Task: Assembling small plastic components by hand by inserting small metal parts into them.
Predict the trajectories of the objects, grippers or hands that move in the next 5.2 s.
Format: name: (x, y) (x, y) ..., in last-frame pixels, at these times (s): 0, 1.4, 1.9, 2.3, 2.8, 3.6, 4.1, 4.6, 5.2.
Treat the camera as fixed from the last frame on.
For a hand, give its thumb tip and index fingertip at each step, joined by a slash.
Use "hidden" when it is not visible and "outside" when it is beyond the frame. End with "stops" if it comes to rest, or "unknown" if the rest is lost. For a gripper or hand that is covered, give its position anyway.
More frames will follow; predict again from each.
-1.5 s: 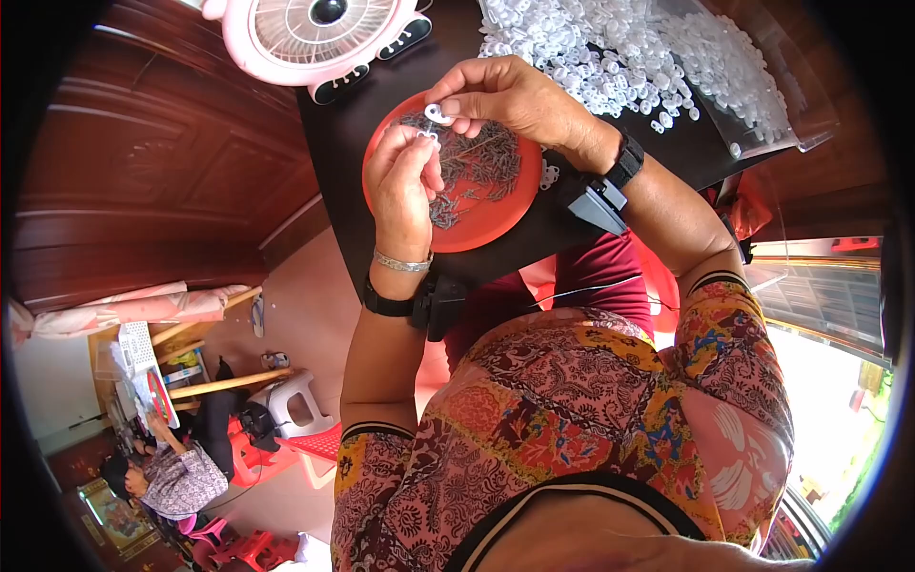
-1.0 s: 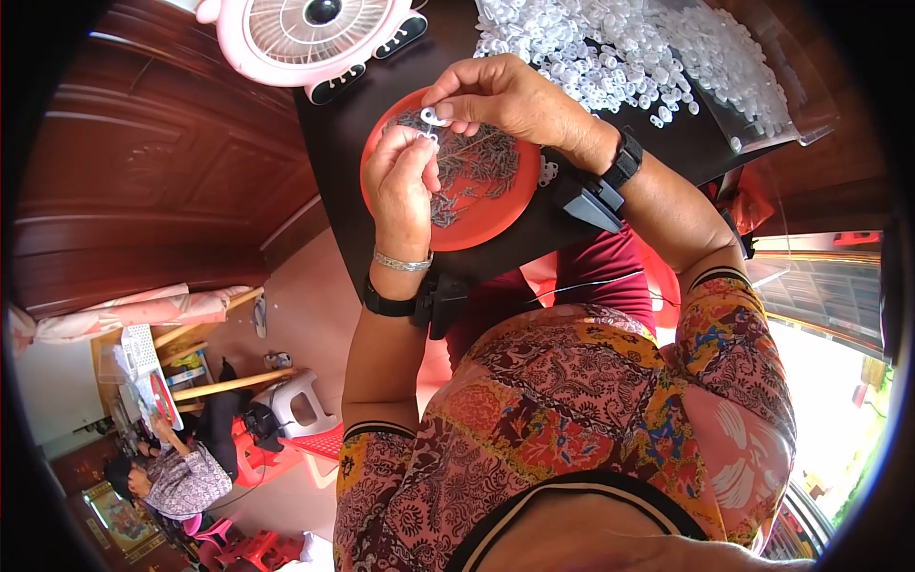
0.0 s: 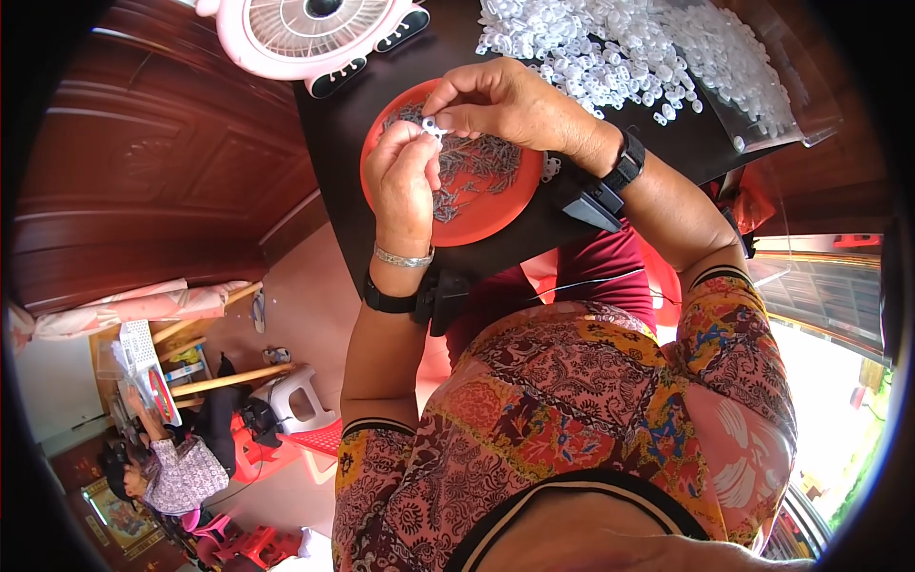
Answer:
white plastic plate with holes: hidden hidden hidden hidden hidden (438, 121) (426, 120) (413, 120) (400, 118)
left hand: (429, 137)/(434, 152) (414, 128)/(438, 141) (409, 130)/(433, 137) (405, 118)/(431, 134) (411, 117)/(433, 134) (422, 116)/(447, 127) (408, 121)/(427, 129) (411, 122)/(422, 133) (401, 120)/(410, 132)
right hand: (440, 125)/(429, 119) (436, 151)/(429, 128) (450, 122)/(442, 99) unknown

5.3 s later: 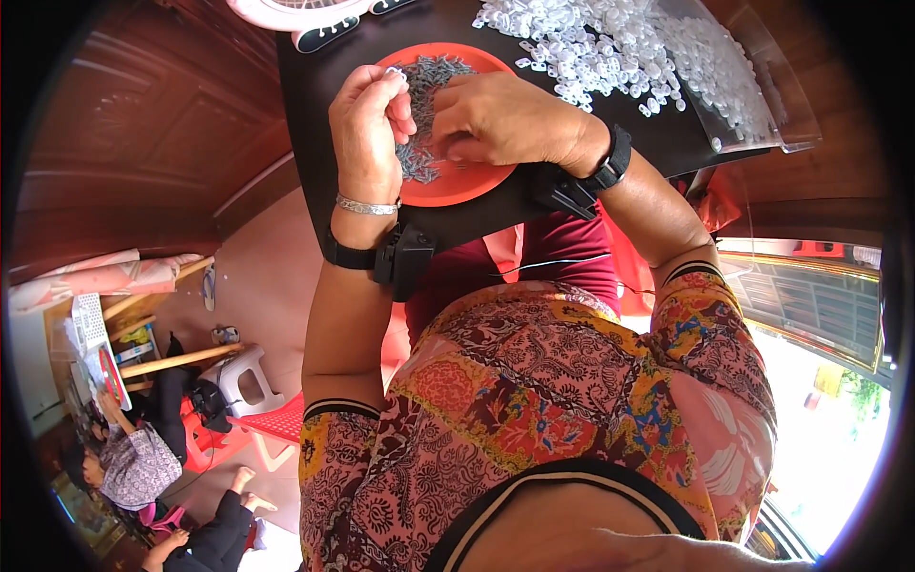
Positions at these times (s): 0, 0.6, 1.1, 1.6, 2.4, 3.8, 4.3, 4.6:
white plastic plate with holes: (395, 73) (401, 73) (391, 72) (420, 80) (423, 81) (411, 78) (416, 78) (410, 73)
left hand: (394, 74)/(402, 88) (398, 75)/(406, 90) (389, 72)/(397, 82) (416, 78)/(422, 92) (420, 81)/(424, 96) (408, 78)/(413, 92) (410, 77)/(418, 92) (400, 75)/(415, 82)
right hand: (456, 149)/(453, 143) (446, 163)/(442, 155) (447, 126)/(441, 116) (438, 58)/(433, 67) (432, 63)/(429, 76) (540, 21)/(544, 16) (544, 33)/(538, 31) (461, 69)/(451, 62)

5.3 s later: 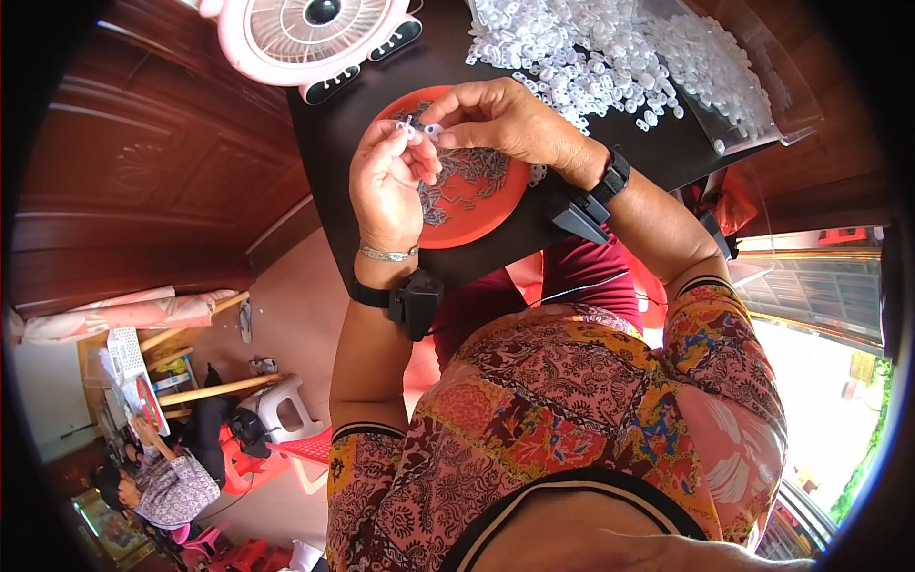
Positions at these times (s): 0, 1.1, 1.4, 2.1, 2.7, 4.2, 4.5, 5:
white plastic plate with holes: (405, 129) (426, 136) (432, 138) (425, 131) (432, 140) (437, 144) hidden hidden
right hand: (441, 138)/(426, 126) (445, 119)/(430, 116) (440, 129)/(428, 123) (437, 153)/(419, 120) (435, 159)/(422, 126) (440, 164)/(432, 140) (438, 156)/(430, 137) (744, 5)/outside

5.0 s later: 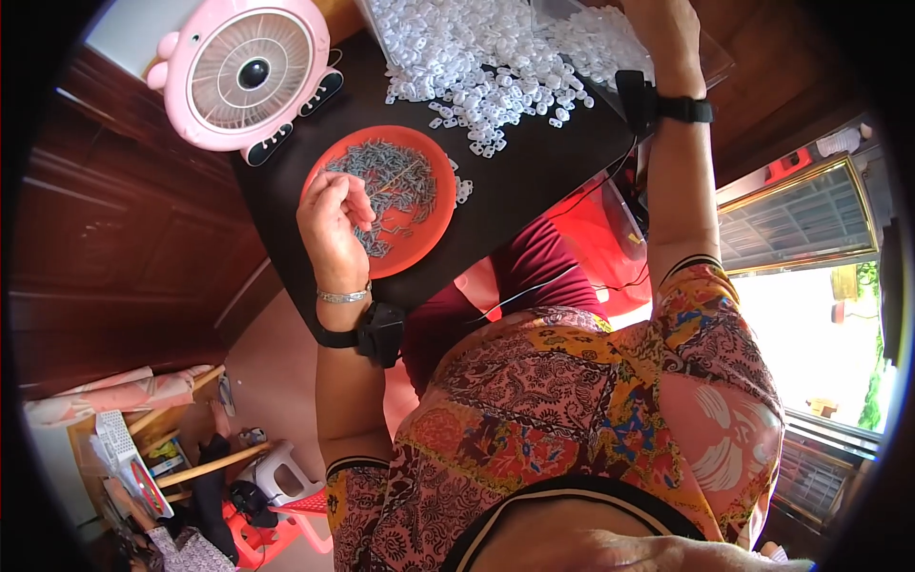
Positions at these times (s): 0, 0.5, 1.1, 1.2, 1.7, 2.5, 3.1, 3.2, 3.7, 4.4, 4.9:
white plastic plate with holes: hidden hidden hidden hidden (357, 174) (332, 178) (341, 177) (343, 179) (365, 177) (357, 176) (356, 179)
small metal pin: hidden hidden hidden hidden hidden hidden hidden hidden (349, 150) (352, 166) (353, 170)
left hand: (338, 179)/(354, 187) (337, 176)/(354, 183) (342, 171)/(366, 179) (339, 170)/(362, 178) (350, 166)/(359, 178) (330, 180)/(338, 187) (339, 178)/(347, 185) (337, 181)/(348, 184) (360, 175)/(371, 186) (350, 177)/(360, 185) (354, 178)/(360, 192)
right hand: outside (443, 122)/(438, 115) (373, 156)/(369, 143) (368, 159)/(367, 151) (348, 164)/(347, 166) (391, 216)/(387, 210) (378, 174)/(376, 166) (364, 161)/(358, 158) (361, 146)/(351, 144) (357, 158)/(348, 153) (358, 165)/(346, 160)

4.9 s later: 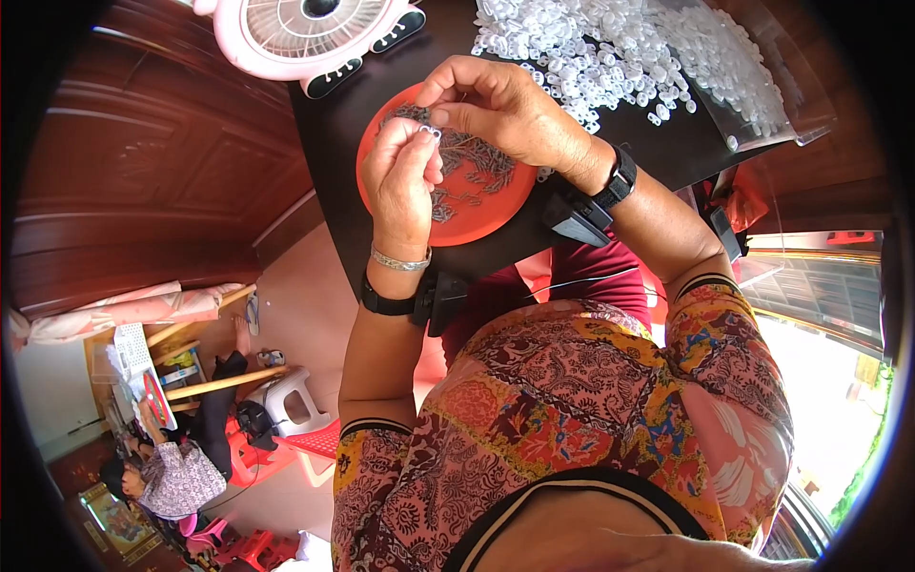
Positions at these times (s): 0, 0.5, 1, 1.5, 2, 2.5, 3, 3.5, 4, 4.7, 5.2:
white plastic ring piece: hidden hidden hidden hidden hidden hidden hidden hidden (448, 101) (439, 121) (428, 117)
right hand: (436, 117)/(423, 109) (436, 119)/(426, 110) (437, 124)/(432, 119) (437, 112)/(432, 115) (432, 119)/(446, 119) (442, 88)/(455, 84) (538, 67)/(544, 63) (527, 80)/(528, 72) (457, 92)/(448, 91) (453, 132)/(443, 117) (442, 126)/(423, 114)

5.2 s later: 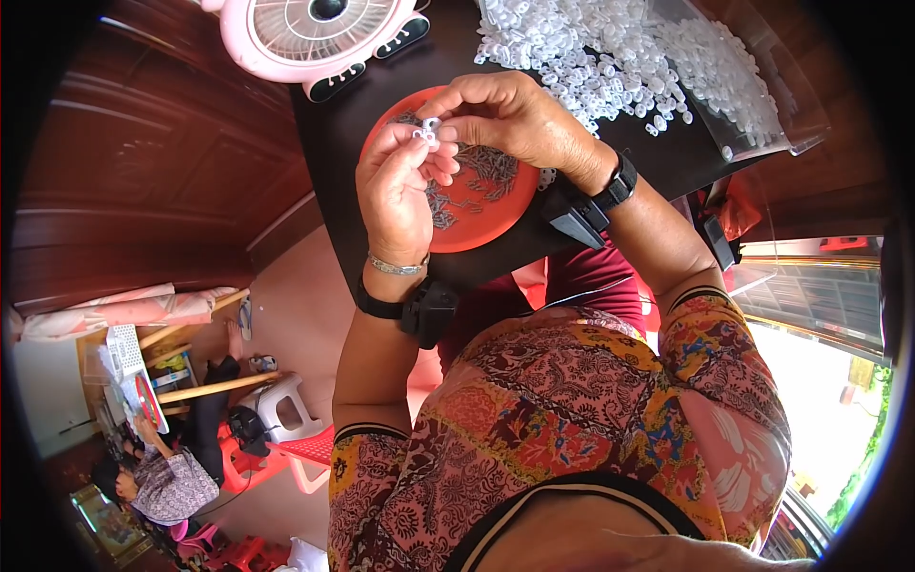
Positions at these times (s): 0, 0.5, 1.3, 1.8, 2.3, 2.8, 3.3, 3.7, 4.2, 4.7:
left hand: (415, 136)/(431, 141) (432, 139)/(437, 150) (433, 140)/(440, 152) (433, 142)/(439, 154) (434, 142)/(439, 153) (435, 142)/(441, 154) (421, 137)/(438, 146) stops
right hand: (446, 134)/(427, 122) (450, 114)/(432, 107) (452, 121)/(436, 113) (454, 117)/(437, 112) (455, 114)/(440, 113) (451, 132)/(438, 126) (445, 158)/(433, 134) (443, 154)/(425, 125) (440, 151)/(421, 131) (437, 161)/(420, 129)

